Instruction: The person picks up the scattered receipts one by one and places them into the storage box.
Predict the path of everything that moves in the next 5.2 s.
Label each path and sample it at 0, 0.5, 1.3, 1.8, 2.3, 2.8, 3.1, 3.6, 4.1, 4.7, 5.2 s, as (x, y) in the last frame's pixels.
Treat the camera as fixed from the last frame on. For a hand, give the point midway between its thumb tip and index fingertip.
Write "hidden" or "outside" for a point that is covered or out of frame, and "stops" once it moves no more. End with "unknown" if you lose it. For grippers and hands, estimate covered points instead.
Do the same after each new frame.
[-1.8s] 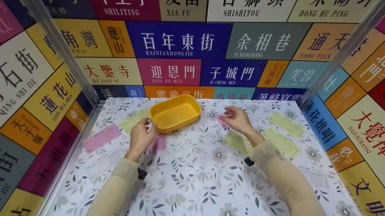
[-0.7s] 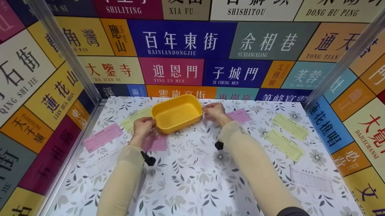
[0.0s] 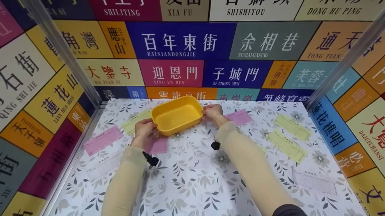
yellow plastic storage box: (177, 116) (179, 116) (186, 120) (190, 124) (194, 131) (196, 137) (198, 140) stops
yellow paper receipt: (235, 148) (235, 148) (235, 148) (235, 148) (235, 148) (235, 148) (235, 148) (235, 148) (235, 148) (235, 148) (246, 150)
left hand: (158, 120) (160, 119) (166, 121) (169, 124) (171, 128) (173, 132) (175, 135) stops
right hand: (206, 107) (208, 109) (214, 114) (220, 121) (224, 132) (227, 140) (229, 144) (244, 139) (262, 144) (266, 147) (265, 147)

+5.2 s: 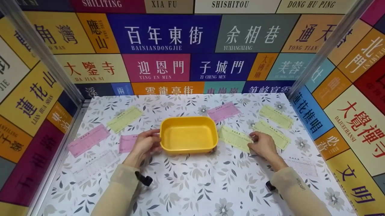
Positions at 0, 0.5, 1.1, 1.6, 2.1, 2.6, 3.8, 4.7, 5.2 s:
yellow paper receipt: (236, 139) (235, 139) (239, 131) (233, 123) (217, 122) (196, 127) (188, 135) stops
right hand: (253, 137) (252, 137) (257, 126) (251, 122) (236, 120) (214, 122) (205, 122) (226, 113) (242, 117)

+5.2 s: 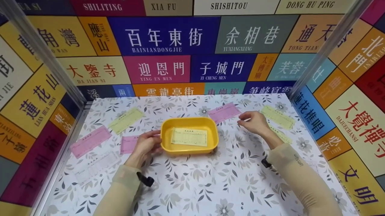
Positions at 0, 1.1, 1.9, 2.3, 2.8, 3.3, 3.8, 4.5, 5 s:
yellow paper receipt: (279, 135) (279, 135) (271, 134) (272, 133) (272, 135) (276, 128) (263, 119) (226, 121) (204, 126)
right hand: (242, 118) (287, 134) (289, 137) (289, 137) (288, 136) (294, 128) (282, 121) (245, 121) (223, 122)

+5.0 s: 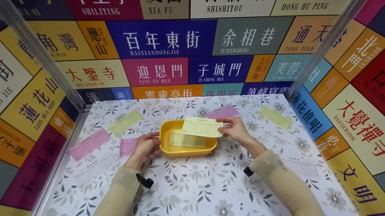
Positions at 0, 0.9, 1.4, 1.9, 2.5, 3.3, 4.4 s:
yellow paper receipt: (203, 127) (187, 134) (186, 138) stops
right hand: (221, 123) (203, 128) (204, 124) (218, 125) (240, 130) (271, 136) (312, 162)

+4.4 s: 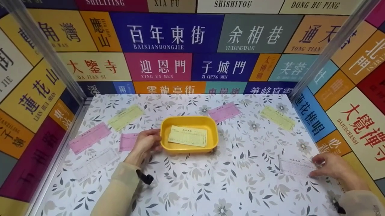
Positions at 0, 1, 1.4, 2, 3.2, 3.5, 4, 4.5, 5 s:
white paper receipt: (297, 166) (298, 166) (300, 165) (300, 159) (268, 130) (254, 125) (231, 122) (207, 124) (193, 128)
right hand: (313, 164) (315, 167) (316, 166) (316, 158) (284, 130) (271, 126) (249, 121) (224, 121) (209, 124)

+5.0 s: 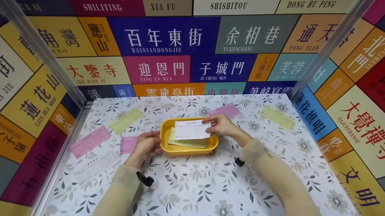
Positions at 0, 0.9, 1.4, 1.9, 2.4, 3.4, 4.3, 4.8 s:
white paper receipt: (192, 130) (191, 137) stops
right hand: (208, 125) (228, 117) (247, 116) (259, 114) (285, 117) (293, 119) (291, 120) (296, 118)

